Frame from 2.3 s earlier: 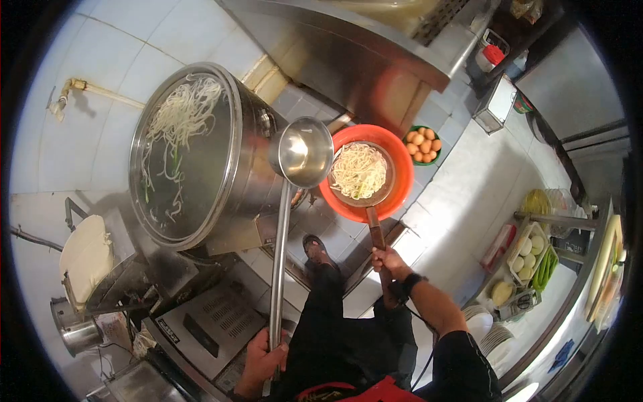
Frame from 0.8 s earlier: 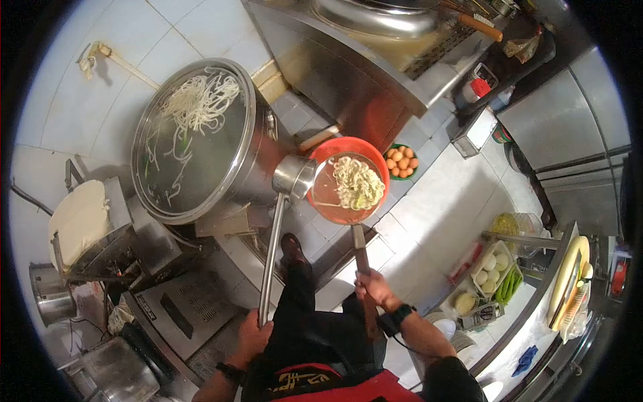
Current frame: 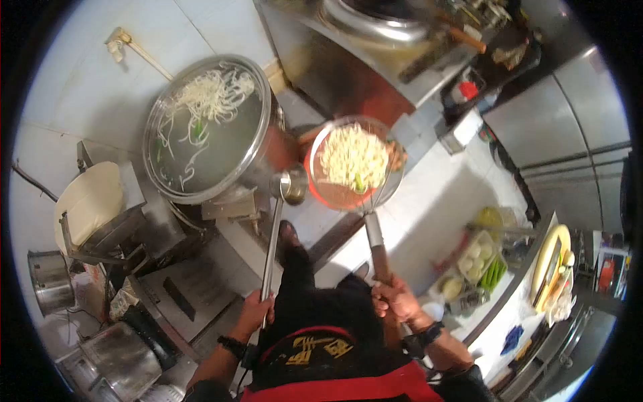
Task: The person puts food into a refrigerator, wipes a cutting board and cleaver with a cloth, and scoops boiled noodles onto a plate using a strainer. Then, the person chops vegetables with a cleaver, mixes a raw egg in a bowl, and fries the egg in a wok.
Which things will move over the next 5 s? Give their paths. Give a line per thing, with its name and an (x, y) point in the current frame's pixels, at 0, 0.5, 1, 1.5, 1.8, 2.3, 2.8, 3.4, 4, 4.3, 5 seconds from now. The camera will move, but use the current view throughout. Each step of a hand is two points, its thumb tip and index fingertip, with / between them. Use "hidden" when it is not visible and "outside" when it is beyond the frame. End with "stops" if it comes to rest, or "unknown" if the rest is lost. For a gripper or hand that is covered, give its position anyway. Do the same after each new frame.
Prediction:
long steel ladle: (289, 189) (291, 198) (318, 231) (446, 353) (495, 393) (480, 348) (466, 322) (480, 175) (96, 138) (86, 135) (97, 119)
mesh strainer with wooden handle: (360, 183) (353, 196) (384, 211) outside outside outside outside (527, 333) (119, 173) (105, 183) (162, 113)
large portion of boiled noodles: (354, 157) (342, 172) (367, 154) (502, 326) outside (458, 396) (460, 387) (460, 387) hidden hidden hidden
left hand: (272, 296)/(272, 295) (263, 293)/(261, 295) (261, 306)/(265, 300) (337, 350)/(343, 345) (388, 390)/(390, 388) (355, 353)/(360, 349) (328, 336)/(333, 333) (285, 313)/(287, 306) (144, 299)/(141, 294) (129, 290)/(128, 285) (127, 272)/(127, 267)
right hand: (377, 280)/(377, 278) (360, 273)/(362, 273) (380, 328)/(377, 322) outside outside outside outside (450, 379)/(449, 374) (153, 206)/(151, 218) (142, 201)/(126, 215) (174, 142)/(173, 146)

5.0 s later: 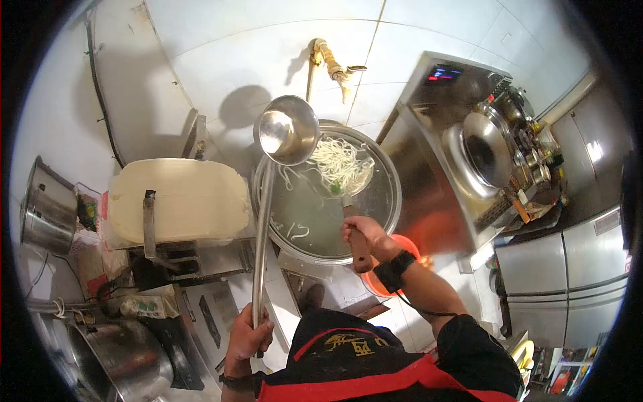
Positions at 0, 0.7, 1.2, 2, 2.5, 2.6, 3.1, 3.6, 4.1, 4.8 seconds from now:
long steel ladle: (285, 137) (276, 126) (273, 125) (276, 126) (283, 124) (283, 125) (287, 125) (292, 124) (298, 134) (289, 158)
mesh strainer with wooden handle: (345, 183) (322, 177) (330, 194) (304, 201) (327, 196) (322, 191) (345, 201) (343, 188) (344, 195) (383, 218)
small portion of boiled noodles with greens: (339, 164) (312, 163) (307, 173) (302, 189) (319, 184) (320, 182) (338, 185) (345, 176) (345, 187) (368, 190)
left hand: (272, 321)/(265, 315) (265, 303)/(259, 297) (264, 298)/(259, 293) (266, 302)/(261, 298) (268, 302)/(262, 297) (267, 302)/(262, 297) (268, 299)/(263, 294) (270, 296)/(266, 290) (275, 301)/(270, 295) (289, 306)/(280, 305)
right hand: (346, 217)/(346, 222) (338, 229)/(339, 234) (351, 251)/(354, 254) (338, 239)/(336, 243) (334, 240)/(334, 246) (329, 237)/(329, 243) (346, 259)/(344, 264) (359, 248)/(358, 251) (352, 238)/(353, 244) (388, 302)/(383, 298)

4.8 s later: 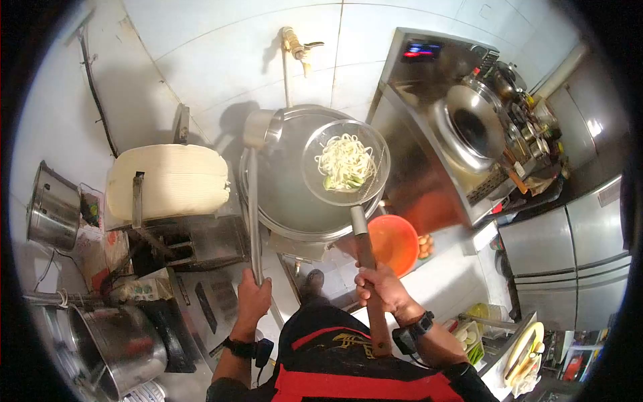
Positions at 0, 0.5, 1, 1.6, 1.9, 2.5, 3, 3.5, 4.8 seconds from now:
long steel ladle: (261, 134) (308, 144) (412, 226) (381, 251) (382, 251) (379, 264) (376, 278) (410, 305) (435, 295)
mesh strainer with wooden handle: (350, 179) (399, 214) (391, 260) (385, 258) (386, 252) (402, 260) (402, 262) (426, 308) (425, 388)
small portion of boiled noodles with greens: (346, 162) (417, 208) (403, 256) (400, 247) (403, 245) (422, 250) (431, 257) (461, 314) hidden
left hand: (267, 277)/(259, 277) (295, 299)/(290, 295) (349, 320)/(346, 316) (334, 328)/(332, 324) (338, 328)/(335, 324) (339, 331)/(336, 331) (344, 327)/(342, 324) (380, 322)/(381, 319) (382, 323)/(383, 322)
right hand: (361, 267)/(357, 265) (416, 317)/(409, 313) (384, 281)/(383, 283) (382, 277)/(382, 280) (385, 286)/(385, 288) (403, 323)/(402, 322) (411, 330)/(409, 330) (411, 352)/(407, 353) (411, 378)/(406, 380)

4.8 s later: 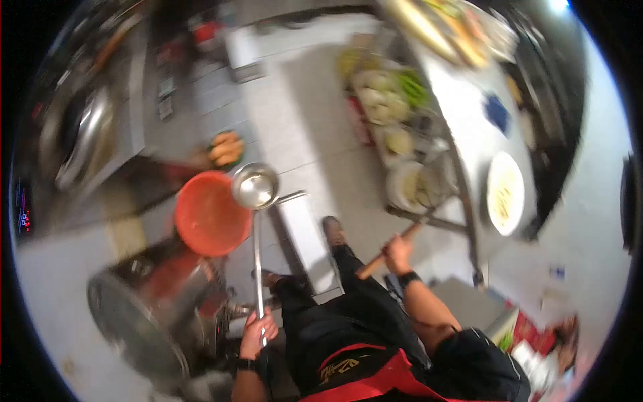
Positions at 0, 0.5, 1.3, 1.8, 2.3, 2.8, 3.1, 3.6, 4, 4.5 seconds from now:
long steel ladle: (256, 192) (196, 250) (218, 264) (218, 264) (218, 264) (218, 264) (218, 264) (218, 264) hidden hidden
mesh strainer with wooden handle: (427, 191) (227, 214) (208, 239) (219, 230) (219, 230) (219, 230) (219, 230) (219, 230) hidden hidden
round steel pot lid: hidden hidden hidden hidden (204, 369) (151, 345) (129, 337) hidden hidden hidden
left hand: (269, 312)/(268, 310) (236, 295)/(248, 295) (198, 345)/(198, 346) (205, 352)/(204, 351) (211, 381)/(211, 380) (135, 343)/(136, 345) (119, 335)/(117, 332) (135, 234)/(133, 227) outside (445, 2)/(457, 4)
right hand: (396, 230)/(397, 235) (255, 275)/(257, 283) (263, 290)/(267, 280) (273, 270)/(269, 259) (284, 251)/(280, 242) (368, 192)/(365, 193) (413, 215)/(401, 224) (423, 124)/(425, 117) (472, 49)/(477, 42) (455, 53)/(464, 42)

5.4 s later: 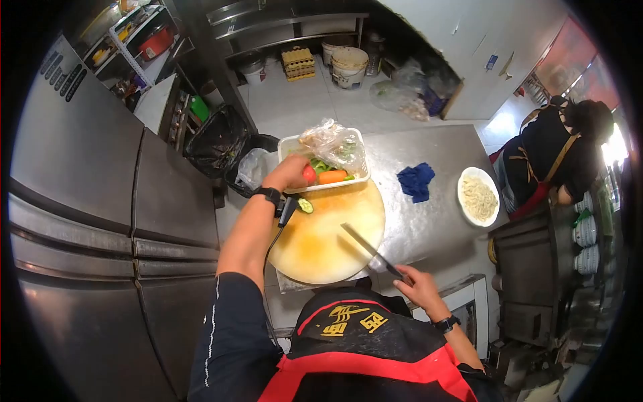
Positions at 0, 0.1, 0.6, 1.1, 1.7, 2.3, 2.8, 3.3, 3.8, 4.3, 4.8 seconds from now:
cleaver with wooden handle: (368, 247) (378, 244) (359, 250) (339, 242) (388, 233) (361, 246) (347, 250) (347, 254) (383, 244) (352, 245) (346, 245)
red tomato chunk: (307, 174) (306, 168) (327, 244) (326, 245) (323, 225) (320, 202) stops
left hand: (307, 179)/(307, 164) (309, 175)/(303, 156) (338, 250)/(321, 244) (339, 251)/(321, 243) (330, 217)/(329, 201) (335, 251)/(335, 244) (330, 253)/(333, 251) (329, 254)/(331, 251) (335, 253)/(345, 235) (341, 253)/(334, 240) (295, 226)/(288, 218)
right hand: (401, 282)/(401, 266) (403, 279)/(404, 272) (395, 274)/(402, 273) (375, 265)/(380, 261) (406, 266)/(412, 268) (384, 279)/(390, 279) (377, 278)/(381, 279) (376, 279)/(382, 279) (397, 275)/(404, 277) (371, 274)/(378, 274) (367, 274)/(374, 274)

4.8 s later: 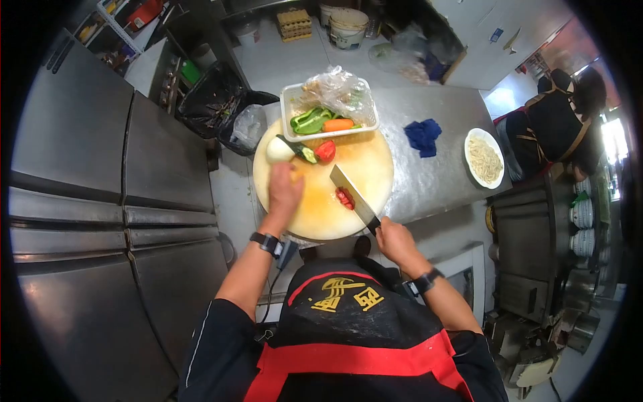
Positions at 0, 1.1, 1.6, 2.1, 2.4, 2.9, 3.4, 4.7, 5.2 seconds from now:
cleaver with wooden handle: (354, 197) (343, 201) (339, 199) (334, 196) (330, 200) (328, 199) (335, 198) (339, 198) (385, 209)
peeled white onion: (279, 150) (324, 204) (325, 208) (324, 208) (324, 207) (324, 206) (298, 207) (292, 198) (268, 171)
left hand: (300, 176)/(293, 167) (322, 215)/(323, 188) (322, 216)/(326, 200) (322, 216)/(323, 201) (321, 215)/(323, 200) (323, 216)/(324, 198) (297, 209)/(281, 186) (298, 203)/(287, 187) (367, 192)/(366, 174)
right hand: (378, 228)/(385, 228) (373, 226)/(379, 226) (378, 228)/(382, 227) (372, 225)/(377, 223) (363, 226)/(367, 224) (358, 225)/(364, 222) (364, 222)/(372, 221) (372, 223)/(382, 221) (403, 231)/(404, 218)

